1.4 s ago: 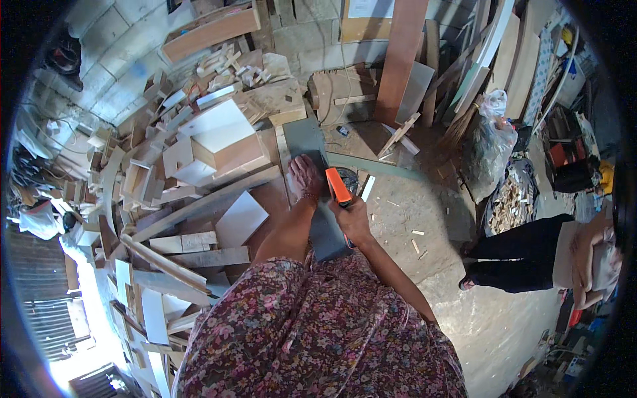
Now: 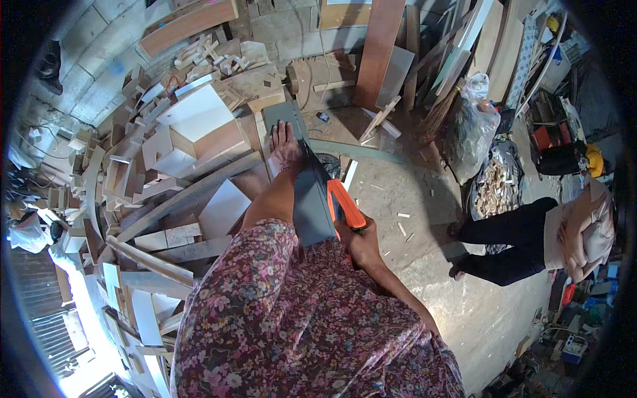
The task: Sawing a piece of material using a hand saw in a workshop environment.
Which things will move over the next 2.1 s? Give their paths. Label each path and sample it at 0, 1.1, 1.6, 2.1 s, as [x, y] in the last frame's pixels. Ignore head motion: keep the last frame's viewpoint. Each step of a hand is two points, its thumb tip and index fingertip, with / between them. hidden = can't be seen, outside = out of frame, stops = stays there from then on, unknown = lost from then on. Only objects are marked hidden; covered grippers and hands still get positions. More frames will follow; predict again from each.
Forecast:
hand saw with orange handle: [338, 197] [322, 169] stops
right hand: [335, 224]/[338, 213] [320, 191]/[323, 188] stops

